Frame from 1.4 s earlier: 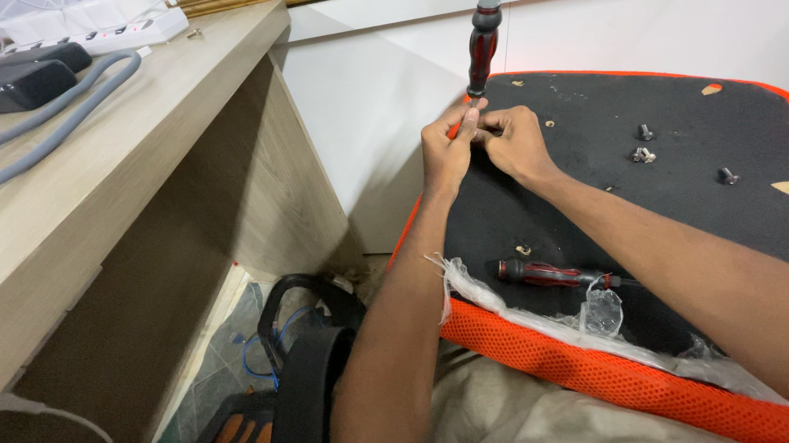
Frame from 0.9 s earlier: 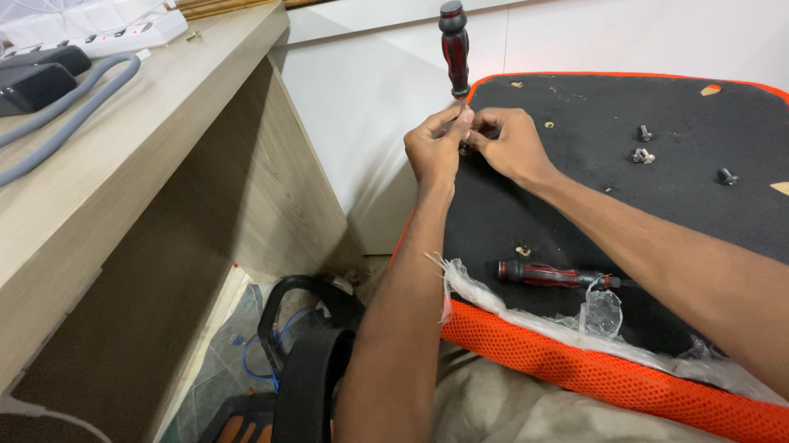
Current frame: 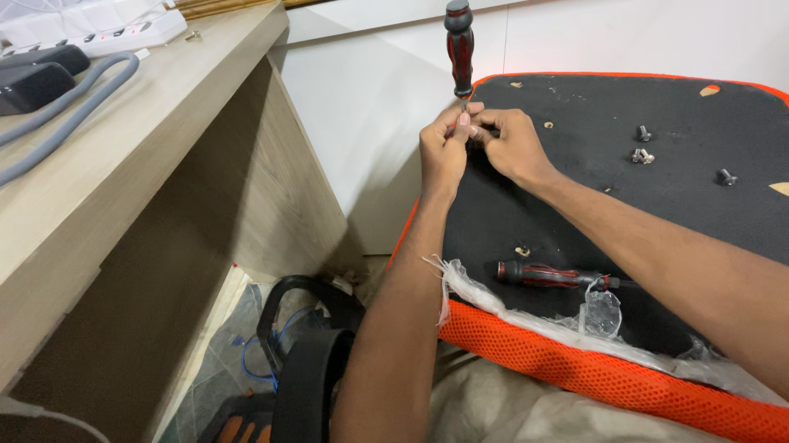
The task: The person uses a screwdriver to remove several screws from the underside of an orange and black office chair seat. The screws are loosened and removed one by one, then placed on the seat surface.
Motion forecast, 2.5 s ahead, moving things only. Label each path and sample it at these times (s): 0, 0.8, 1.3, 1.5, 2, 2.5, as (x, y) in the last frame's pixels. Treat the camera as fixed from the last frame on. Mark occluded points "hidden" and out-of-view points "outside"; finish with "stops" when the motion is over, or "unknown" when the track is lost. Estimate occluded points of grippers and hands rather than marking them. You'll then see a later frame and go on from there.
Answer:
black and red screwdriver: (461, 64) (465, 61) (474, 58) (466, 61) (472, 61) (482, 61)

